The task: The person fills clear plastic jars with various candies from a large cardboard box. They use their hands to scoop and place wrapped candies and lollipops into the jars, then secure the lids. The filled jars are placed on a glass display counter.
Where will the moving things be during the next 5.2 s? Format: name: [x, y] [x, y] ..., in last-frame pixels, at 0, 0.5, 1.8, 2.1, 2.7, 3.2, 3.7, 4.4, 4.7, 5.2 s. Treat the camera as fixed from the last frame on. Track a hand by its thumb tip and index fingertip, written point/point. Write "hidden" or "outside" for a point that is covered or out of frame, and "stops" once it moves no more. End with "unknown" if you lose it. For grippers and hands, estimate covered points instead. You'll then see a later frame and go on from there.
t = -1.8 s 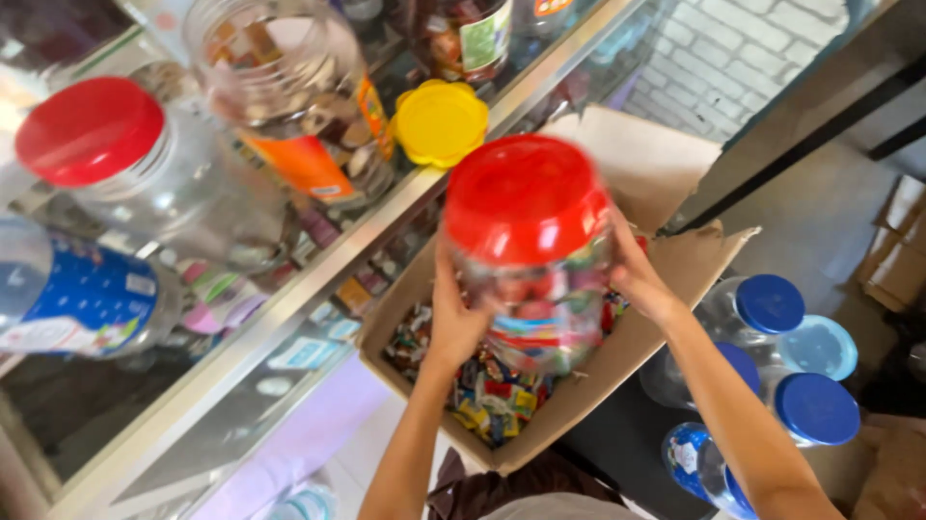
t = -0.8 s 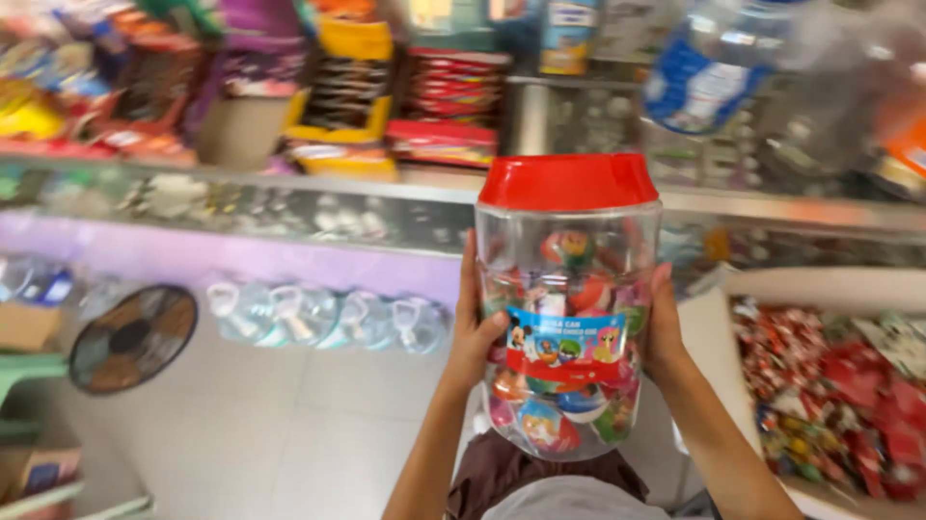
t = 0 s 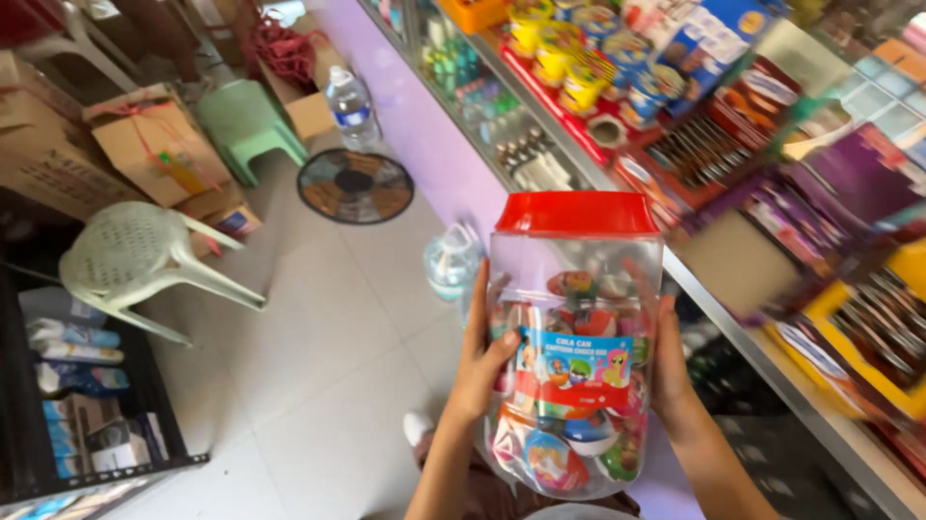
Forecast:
red-lidded candy jar with cartoon label: [573, 344] [402, 288] [225, 94] [142, 52] [58, 22] outside outside outside outside outside
left hand: [517, 335]/[483, 264] [385, 291]/[370, 235] [252, 127]/[283, 90] [189, 85]/[224, 54] [94, 51]/[146, 23] outside outside outside outside outside
right hand: [673, 295]/[625, 263] [541, 252]/[510, 231] [386, 175]/[398, 160] [327, 141]/[344, 130] [283, 146]/[288, 137] [265, 42]/[277, 30] outside outside outside [131, 9]/outside

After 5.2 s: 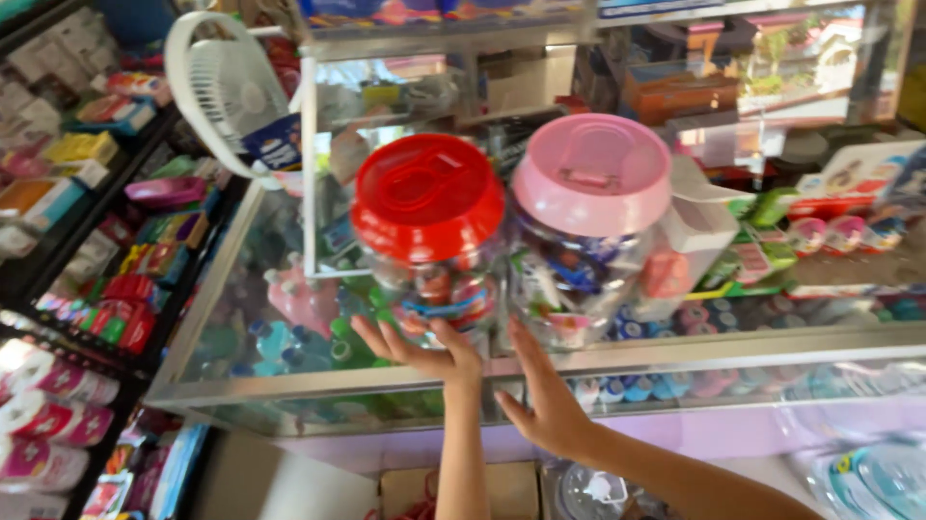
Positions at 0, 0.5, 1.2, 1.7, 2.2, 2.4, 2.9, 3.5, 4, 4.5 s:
left hand: [437, 322]/[380, 322] [717, 405]/[694, 416] outside outside outside outside outside outside outside outside
right hand: [498, 393]/[516, 326] [742, 434]/[772, 395] outside outside outside outside outside outside outside outside

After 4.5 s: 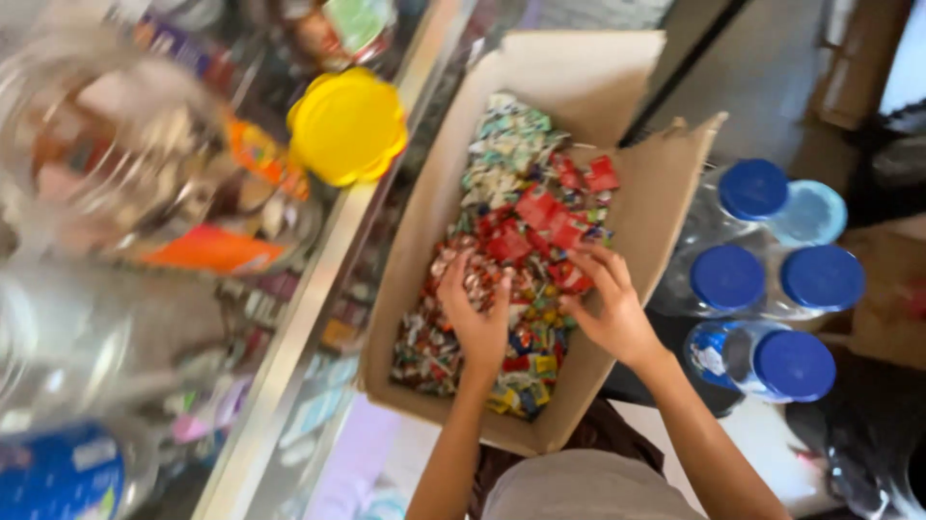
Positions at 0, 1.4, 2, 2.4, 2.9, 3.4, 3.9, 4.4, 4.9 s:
clear unlabeled plastic jar: [694, 282] [694, 282] [670, 220] [659, 220] [486, 280] [380, 337] [365, 337] [347, 395] [347, 423]
dark blue screw lid: [726, 276] [726, 276] [685, 181] [719, 129] [534, 209] [398, 272] [342, 295] [348, 352] [341, 384]
left hand: [505, 280]/[465, 255] [650, 255]/[610, 230] [649, 259]/[594, 235] [579, 294]/[534, 272] [452, 350]/[392, 317] [367, 393]/[323, 372] [340, 395]/[342, 359] [339, 470]/[304, 432] [342, 508]/[293, 477]
right hand: [565, 298]/[571, 254] [719, 230]/[719, 202] [653, 232]/[626, 160] [667, 172]/[631, 110] [530, 200]/[489, 159] [415, 253]/[404, 230] [404, 282]/[365, 242] [409, 336]/[347, 277] [407, 373]/[339, 319]

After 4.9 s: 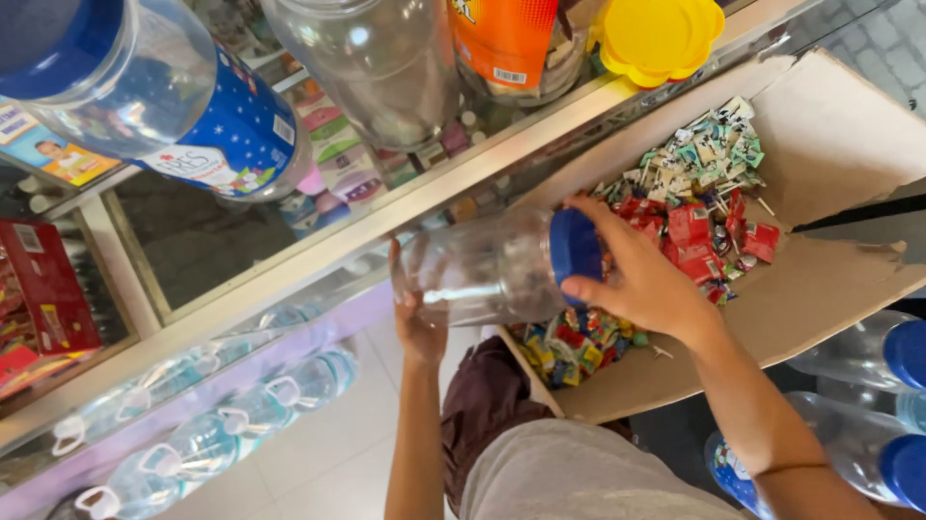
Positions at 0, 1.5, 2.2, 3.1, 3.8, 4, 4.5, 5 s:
clear unlabeled plastic jar: [495, 270] [485, 289] [449, 319] stops
dark blue screw lid: [576, 259] [532, 306] [555, 301] [553, 310] [572, 258] [574, 260] [582, 259] [582, 259]
small bunch of red and brown lollipops: hidden hidden hidden hidden hidden hidden [514, 259] [544, 246]
left hand: [409, 302]/[393, 242] [519, 337]/[422, 270] [489, 342]/[376, 336] [489, 336]/[386, 346] [495, 334]/[386, 350] [494, 335]/[388, 350] [493, 334]/[388, 354] [494, 333]/[387, 346]
right hand: [568, 298]/[568, 206] [523, 348]/[512, 272] [554, 319]/[539, 240] [554, 280]/[539, 273] [579, 224]/[576, 212] [573, 220]/[569, 209] [512, 295]/[504, 262] [544, 260]/[539, 228]

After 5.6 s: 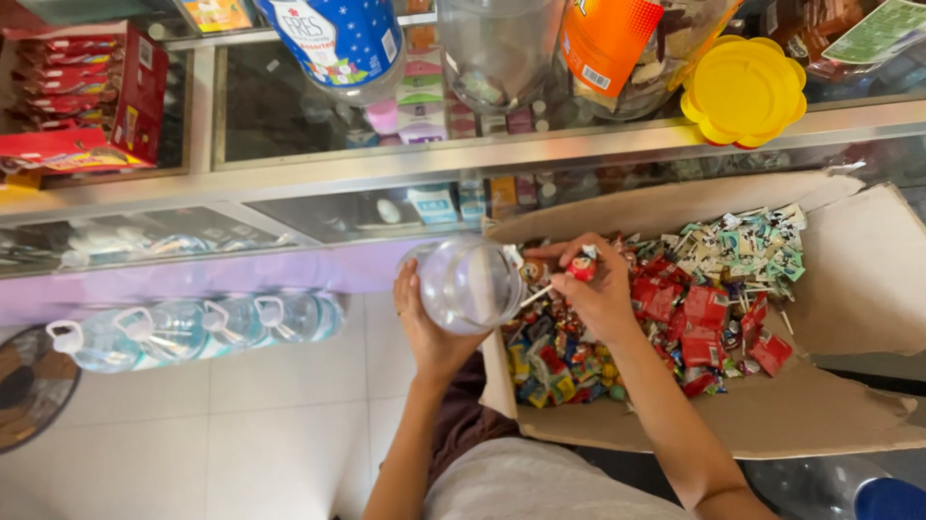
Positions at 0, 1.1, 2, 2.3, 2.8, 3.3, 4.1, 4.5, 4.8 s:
small bunch of red and brown lollipops: [570, 269] [456, 282] [459, 274] [459, 274] [460, 276] [455, 290] hidden hidden hidden
bunch of lollipops with teal wrappers: hidden hidden hidden [543, 284] [573, 263] [537, 289] [545, 292] [566, 275] [550, 280]
right hand: [556, 276]/[564, 263] [532, 259]/[530, 241] [514, 294]/[514, 264] [530, 289]/[528, 261] [584, 261]/[579, 257] [535, 293]/[510, 265] [542, 273]/[536, 272] [560, 248]/[552, 245] [534, 271]/[531, 279]

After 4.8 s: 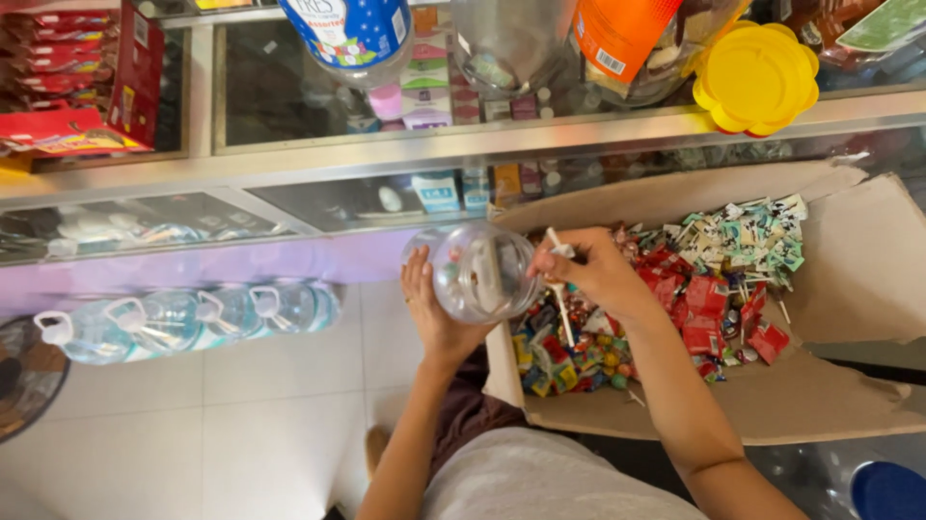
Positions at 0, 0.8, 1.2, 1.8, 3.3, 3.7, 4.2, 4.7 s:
clear unlabeled plastic jar: [476, 273] [475, 273] [474, 273] [475, 263] [467, 241] [465, 246] [472, 247] [475, 247]
bunch of lollipops with teal wrappers: [554, 270] [548, 257] [481, 275] [475, 257] hidden hidden hidden hidden
handful of assorted lollipops: hidden hidden hidden hidden [585, 298] [552, 302] [587, 302] [571, 277]
left hand: [507, 301]/[427, 264] [510, 302]/[428, 263] [511, 300]/[424, 262] [509, 296]/[414, 258] [474, 287]/[425, 196] [470, 293]/[425, 198] [474, 292]/[433, 200] [477, 293]/[440, 201]
right hand: [538, 261]/[534, 269] [569, 235]/[535, 245] [499, 295]/[494, 281] [530, 289]/[531, 243] [567, 282]/[571, 281] [528, 303]/[536, 302] [592, 285]/[580, 263] [570, 259]/[564, 250]

